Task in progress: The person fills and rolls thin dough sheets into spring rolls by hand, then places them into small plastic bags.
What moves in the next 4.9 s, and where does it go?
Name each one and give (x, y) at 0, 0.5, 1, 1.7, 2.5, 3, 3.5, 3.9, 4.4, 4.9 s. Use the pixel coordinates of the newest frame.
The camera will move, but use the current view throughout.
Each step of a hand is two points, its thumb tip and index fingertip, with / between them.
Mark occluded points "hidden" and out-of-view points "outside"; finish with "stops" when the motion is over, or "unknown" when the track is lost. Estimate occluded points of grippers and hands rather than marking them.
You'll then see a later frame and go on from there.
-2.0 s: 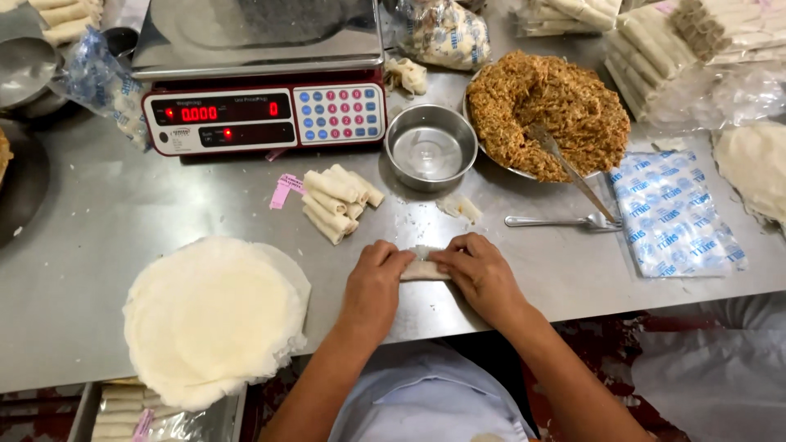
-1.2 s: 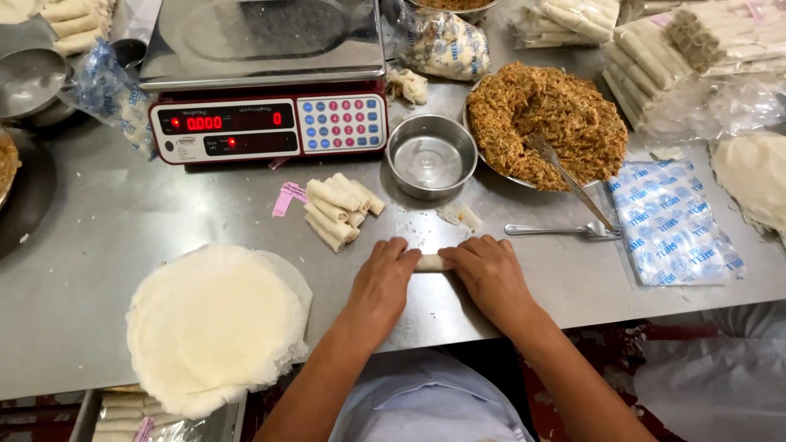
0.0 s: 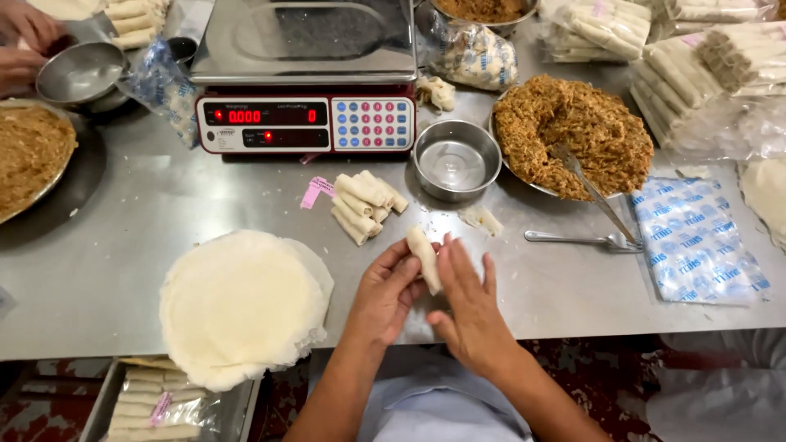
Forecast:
spring roll: (424, 259) (374, 249) (333, 231) (332, 230) (332, 230) (332, 230) (332, 230) (332, 230) (327, 218) (316, 216)
clear plastic bag: hidden hidden hidden hidden (530, 374) (408, 315) (419, 297) (419, 281) (398, 298) (398, 298)
left hand: (419, 262)/(423, 239) (375, 255)/(367, 233) (344, 258)/(321, 225) (321, 264)/(296, 231) (500, 336)/(507, 329) (387, 297)/(362, 282) (382, 273)/(382, 282) (383, 270)/(376, 263) (350, 231)/(316, 214) (322, 228)/(311, 220)
right hand: (431, 317)/(439, 253) (432, 318)/(443, 260) (682, 304)/(691, 315) (704, 293)/(716, 281) (503, 362)/(513, 289) (465, 305)/(458, 303) (478, 250)/(477, 259) (466, 252)/(479, 253) (344, 195)/(356, 174) (397, 211)/(393, 196)

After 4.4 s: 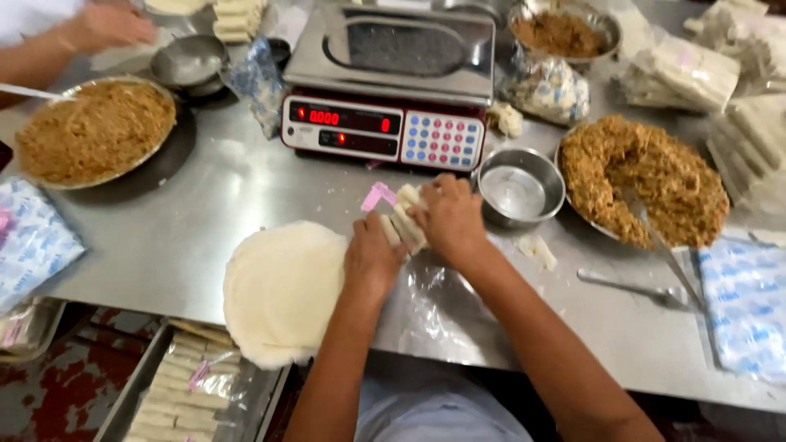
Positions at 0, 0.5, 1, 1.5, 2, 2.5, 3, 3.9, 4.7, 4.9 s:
spring roll: (389, 230) (379, 226) (464, 277) (471, 283) (438, 279) (334, 303) (373, 302) hidden hidden hidden
bunch of spring rolls: hidden (460, 240) (498, 280) (480, 284) (451, 283) (333, 294) (380, 298) (403, 282) (326, 292) (347, 294)
left hand: (410, 245)/(379, 224) (384, 239)/(373, 229) (465, 282)/(469, 252) (467, 284)/(477, 262) (451, 291)/(454, 271) (316, 270)/(332, 276) (395, 281)/(397, 265) (435, 285)/(421, 244) (325, 272)/(326, 252) (364, 282)/(353, 250)
right hand: (410, 211)/(424, 193) (464, 235)/(459, 219) (500, 291)/(506, 267) (494, 288)/(497, 265) (449, 311)/(453, 258) (424, 271)/(427, 270) (407, 225)/(413, 214) (417, 285)/(416, 254) (392, 260)/(385, 247) (386, 266)/(383, 242)

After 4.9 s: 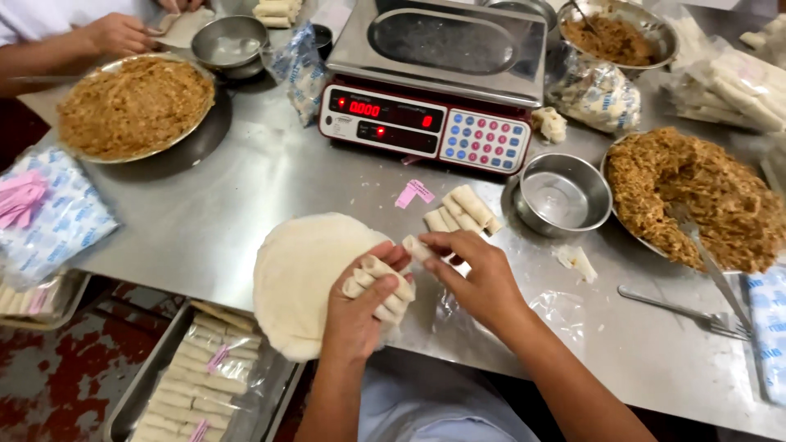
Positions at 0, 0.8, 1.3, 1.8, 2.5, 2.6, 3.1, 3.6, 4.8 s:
clear plastic bag: (510, 317) (510, 317) (510, 317) (510, 317) (510, 317) (510, 317) (510, 317) (481, 318) (503, 321)
bunch of spring rolls: (378, 289) (382, 273) (381, 281) (448, 272) (494, 281) (505, 272) (525, 298) (589, 185) (581, 372)
left hand: (397, 278)/(387, 244) (374, 252)/(382, 236) (384, 263)/(378, 238) (468, 271)/(452, 243) (503, 269)/(496, 235) (513, 266)/(498, 225) (519, 264)/(520, 252) (543, 333)/(532, 332) (571, 333)/(566, 351)
right hand: (422, 263)/(421, 238) (478, 232)/(475, 219) (453, 232)/(453, 223) (478, 264)/(478, 237) (543, 298)/(573, 240) (498, 316)/(533, 242) (518, 321)/(529, 262) (591, 202)/(592, 155) (590, 401)/(586, 343)

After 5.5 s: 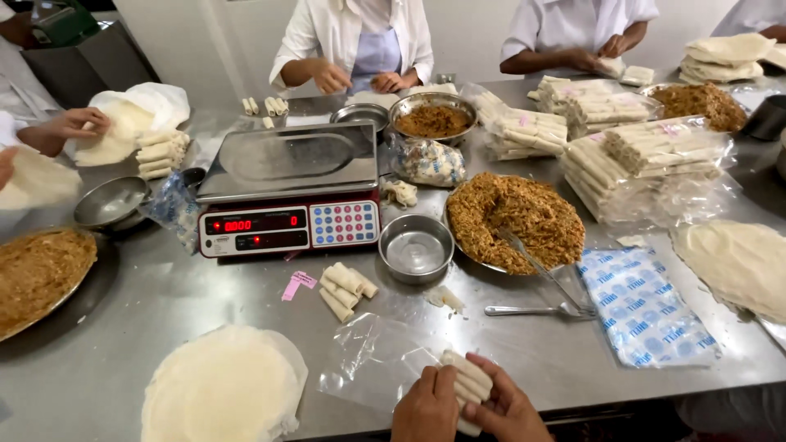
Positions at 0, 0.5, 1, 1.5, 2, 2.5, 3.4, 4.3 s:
clear plastic bag: (387, 366) (381, 374) (409, 364) (423, 344) (398, 377) (392, 372) (399, 394) (389, 381)
bunch of spring rolls: (465, 384) (430, 372) (427, 371) (430, 348) (390, 378) (366, 372) (366, 393) (353, 369)
left hand: (445, 387)/(451, 370) (464, 382)/(473, 370) (465, 390)/(472, 385) (465, 392)/(473, 380) (469, 385)/(485, 377) (463, 415)/(464, 416) (365, 342)/(372, 338) (346, 294)/(346, 282)
right hand: (463, 411)/(465, 360) (452, 413)/(450, 363) (451, 408)/(448, 351) (463, 354)/(451, 327) (431, 372)/(425, 333) (412, 391)/(424, 395) (381, 422)/(376, 356) (375, 306)/(365, 276)

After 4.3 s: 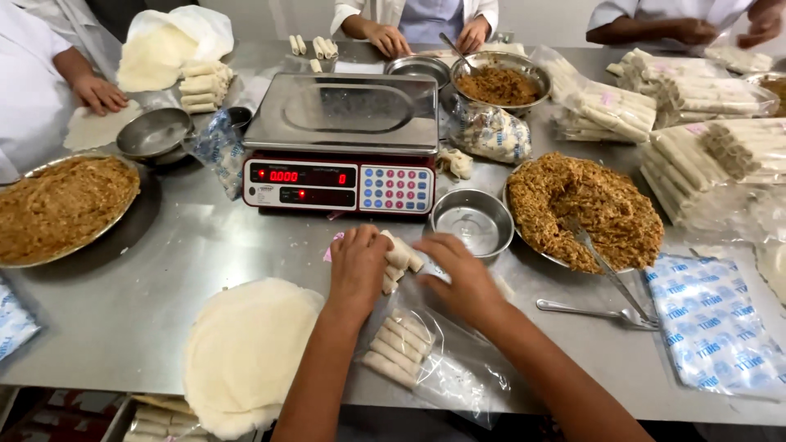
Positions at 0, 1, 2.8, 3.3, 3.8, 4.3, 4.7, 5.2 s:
spring roll: (405, 252) (489, 234) (440, 322) (416, 314) (410, 309) stops
left hand: (386, 261)/(389, 249) (513, 367)/(520, 369) (520, 354)/(536, 347) (403, 328)/(395, 305) (511, 353)/(502, 358) (407, 356)/(394, 313) (404, 359)/(381, 300) (379, 324)/(380, 300)
right hand: (421, 281)/(416, 248) (503, 237)/(504, 228) (486, 401)/(479, 386) (454, 360)/(437, 325) (468, 372)/(460, 358) (456, 376)/(442, 340) (455, 362)/(440, 334) (463, 361)/(444, 339)

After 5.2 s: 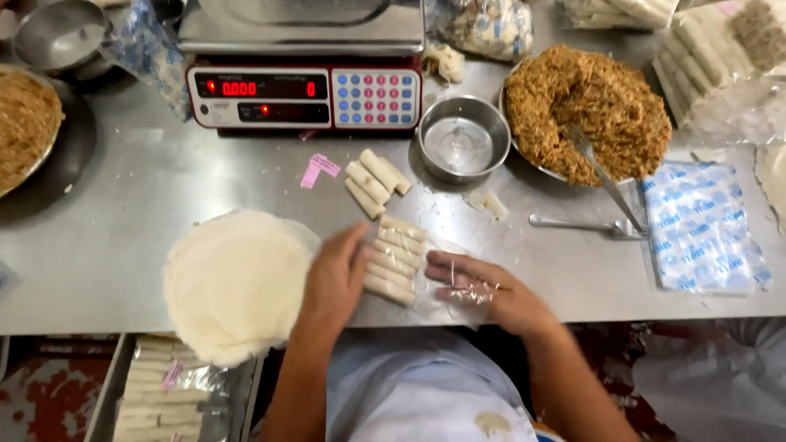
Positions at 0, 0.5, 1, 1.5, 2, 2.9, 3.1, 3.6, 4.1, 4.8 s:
clear plastic bag: (424, 270) (413, 285) stops
bunch of spring rolls: (364, 199) (368, 203) (330, 217) (378, 230) (388, 230) (342, 265) (339, 251) (353, 236) (351, 242) (322, 249)
left hand: (368, 248)/(367, 223) (361, 189)/(363, 183) (320, 221)/(320, 193) (375, 230)/(368, 201) (392, 233)/(383, 209) (371, 246)/(356, 222) (366, 232)/(353, 207) (389, 220)/(374, 195) (394, 237)/(367, 194) (343, 234)/(332, 213)
right hand: (456, 280)/(436, 258) (499, 233)/(493, 228) (357, 197)/(357, 188) (407, 231)/(392, 222) (387, 256)/(392, 209) (382, 168)/(379, 141) (389, 177)/(382, 154) (383, 226)/(379, 195) (380, 242)/(370, 218) (368, 209)/(361, 193)

